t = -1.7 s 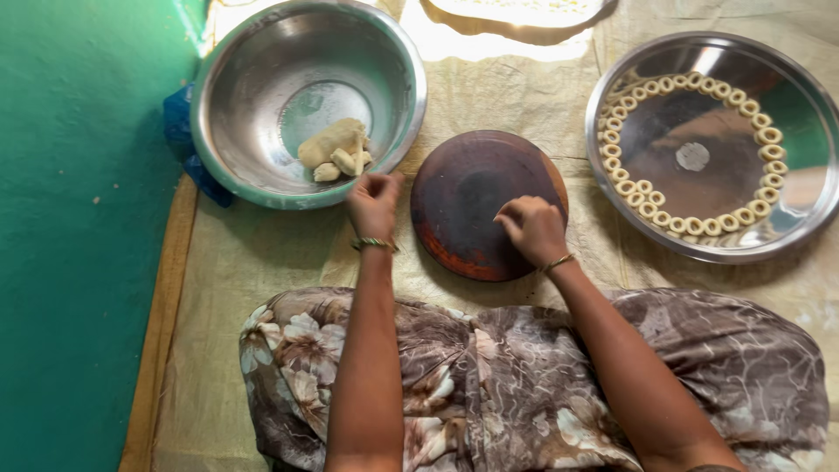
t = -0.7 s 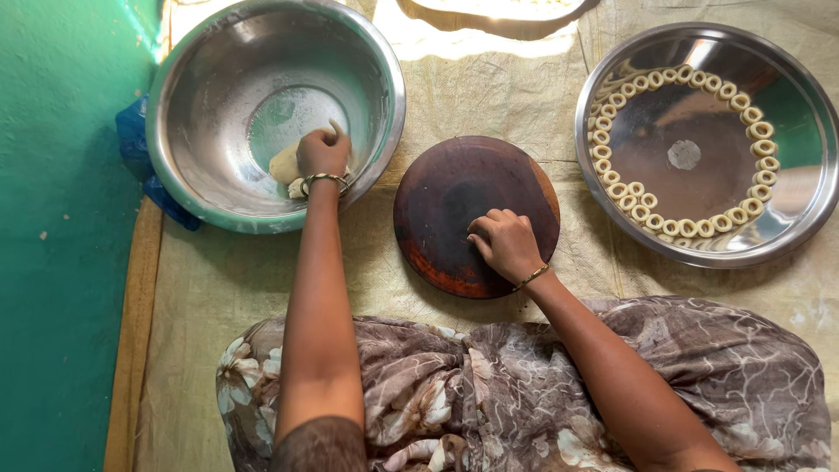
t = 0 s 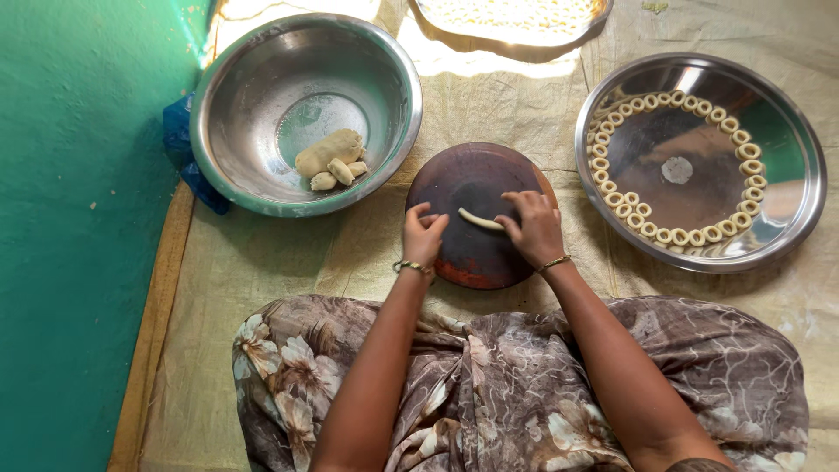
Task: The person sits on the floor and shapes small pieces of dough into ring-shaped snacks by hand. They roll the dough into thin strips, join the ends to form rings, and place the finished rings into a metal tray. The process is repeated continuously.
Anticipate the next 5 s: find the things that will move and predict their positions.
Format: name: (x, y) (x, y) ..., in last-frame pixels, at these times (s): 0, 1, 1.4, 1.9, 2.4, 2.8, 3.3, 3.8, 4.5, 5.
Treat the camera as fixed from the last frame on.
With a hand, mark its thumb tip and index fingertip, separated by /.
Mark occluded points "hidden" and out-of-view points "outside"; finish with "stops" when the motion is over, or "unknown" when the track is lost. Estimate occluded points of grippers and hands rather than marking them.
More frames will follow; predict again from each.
thin dough strip: (481, 222) (481, 207) (486, 184) (485, 247) (484, 185) (476, 209) (485, 217) (474, 221) (488, 249) (493, 242)
left hand: (447, 217)/(432, 207) (432, 225)/(416, 214) (431, 225)/(417, 215) (433, 225)/(418, 215) (434, 225)/(420, 214) (433, 223)/(419, 213) (485, 214)/(453, 182) (539, 197)/(511, 156) (543, 274)/(519, 220) (511, 246)/(490, 200)
right hand: (498, 219)/(507, 199) (472, 200)/(488, 163) (474, 151)/(492, 112) (463, 294)/(471, 244) (478, 161)/(492, 122) (467, 213)/(474, 171) (580, 186)/(593, 169) (600, 165)/(608, 148) (590, 159)/(590, 143) (582, 164)/(587, 150)

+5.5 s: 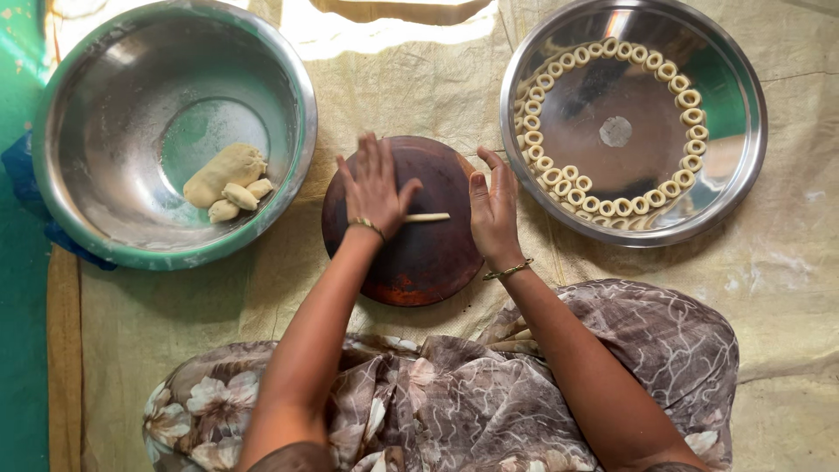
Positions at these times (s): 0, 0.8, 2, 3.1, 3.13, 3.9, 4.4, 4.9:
thin dough strip: (409, 218) (416, 235) (413, 240) (412, 257) (412, 257) (402, 200) (411, 254) (393, 214)
left hand: (420, 179)/(383, 136) (431, 239)/(404, 187) (425, 250)/(399, 200) (436, 313)/(429, 256) (438, 308)/(426, 251) (426, 160)/(393, 115) (457, 293)/(432, 233) (459, 173)/(426, 124)

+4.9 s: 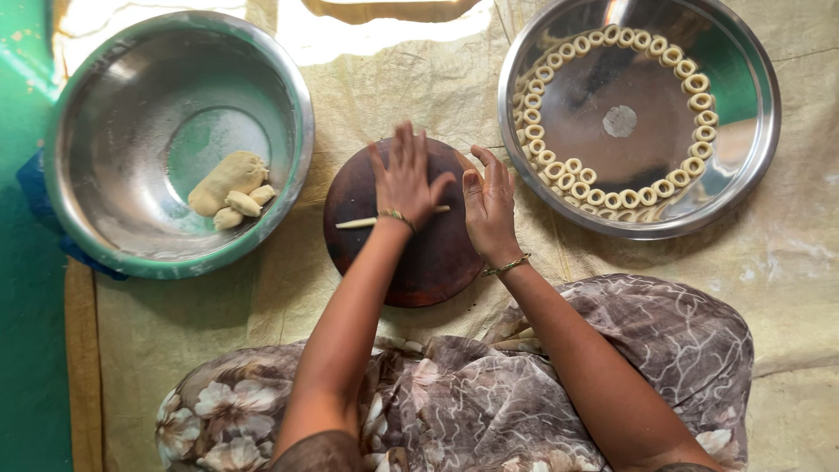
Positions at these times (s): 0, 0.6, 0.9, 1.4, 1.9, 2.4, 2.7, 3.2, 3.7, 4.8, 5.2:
thin dough strip: (389, 218) (398, 251) (403, 255) (425, 244) (411, 199) (415, 225) (425, 257) (415, 248) (402, 244) (399, 230) (403, 254)
left hand: (453, 174)/(419, 126) (460, 266)/(447, 221) (457, 243)/(449, 243) (449, 268)/(411, 223) (414, 175)/(376, 136) (434, 239)/(402, 190) (433, 303)/(408, 248) (376, 242)/(372, 241) (383, 258)/(354, 223) (409, 247)/(371, 206) (433, 305)/(399, 255)

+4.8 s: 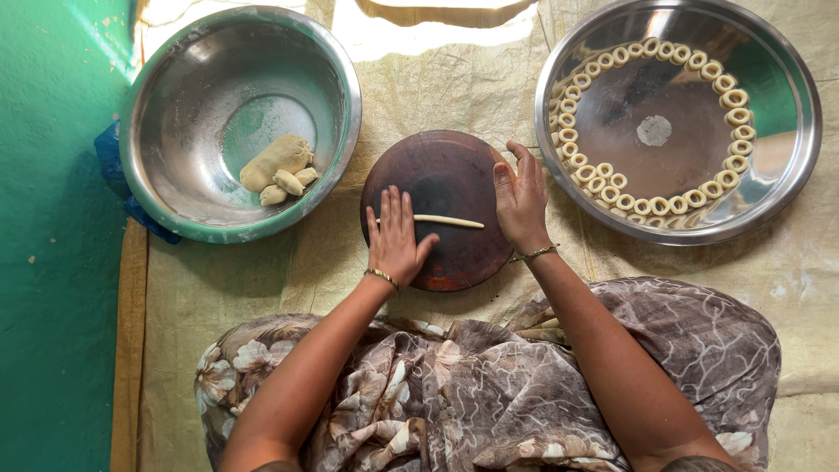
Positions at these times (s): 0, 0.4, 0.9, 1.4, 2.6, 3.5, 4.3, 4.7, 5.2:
thin dough strip: (427, 218) (430, 240) (428, 201) (429, 234) (429, 222) (417, 187) (432, 241) (423, 199) (429, 223)
left hand: (436, 234)/(402, 193) (455, 291)/(426, 240) (469, 199)/(436, 157) (472, 281)/(442, 230) (495, 264)/(469, 213) (496, 171)/(467, 128) (489, 291)/(461, 238) (477, 194)/(448, 147) (481, 255)/(450, 201)

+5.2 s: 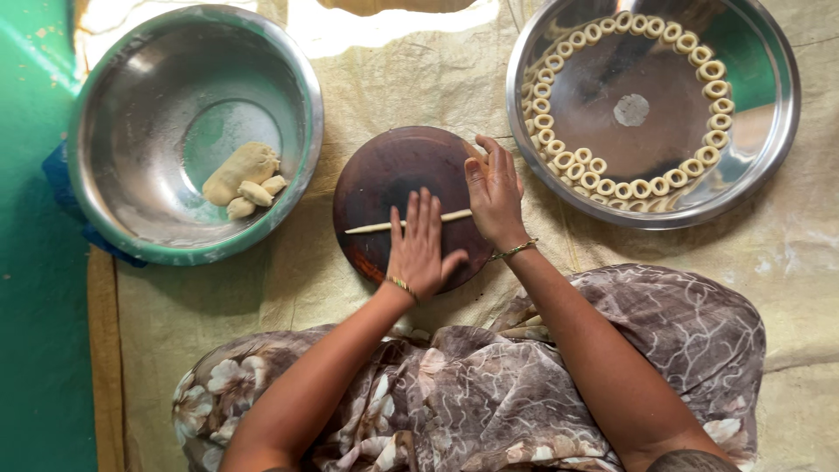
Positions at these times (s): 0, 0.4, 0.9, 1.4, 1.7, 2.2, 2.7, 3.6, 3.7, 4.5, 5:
thin dough strip: (410, 223) (414, 224) (404, 191) (418, 239) (411, 224) (405, 197) (408, 235) stops
left hand: (466, 251)/(430, 198) (443, 244)/(407, 197) (430, 170)/(393, 132) (439, 281)/(408, 231) (407, 225)/(376, 182) (393, 167)/(362, 132) (406, 263)/(369, 210) (350, 245)/(345, 239) (350, 244)/(346, 244) (357, 245)/(362, 239) (365, 241)/(360, 234)
right hand: (469, 162)/(478, 139) (467, 164)/(478, 140) (465, 160)/(474, 139) (464, 165)/(475, 143) (464, 167)/(474, 145) (460, 166)/(471, 144) (464, 165)/(474, 145) (455, 190)/(465, 170) (454, 192)/(464, 170) (449, 197)/(460, 174) (449, 197)/(459, 174)

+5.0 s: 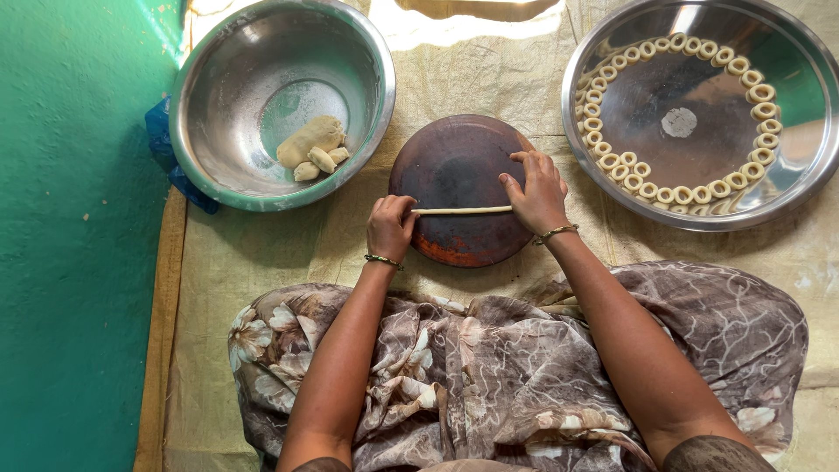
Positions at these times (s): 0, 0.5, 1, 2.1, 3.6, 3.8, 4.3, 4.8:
left hand: (417, 211)/(414, 204) (418, 209)/(420, 200) (438, 232)/(404, 197) (435, 234)/(404, 199) (454, 243)/(424, 198) (456, 271)/(429, 223) (454, 214)/(422, 172) (479, 268)/(456, 217)
right hand: (502, 178)/(514, 159) (501, 180)/(512, 160) (500, 180)/(511, 160) (499, 179)/(510, 159) (500, 174)/(515, 150) (500, 175)/(514, 152) (502, 172)/(518, 147) (528, 150)/(553, 123)

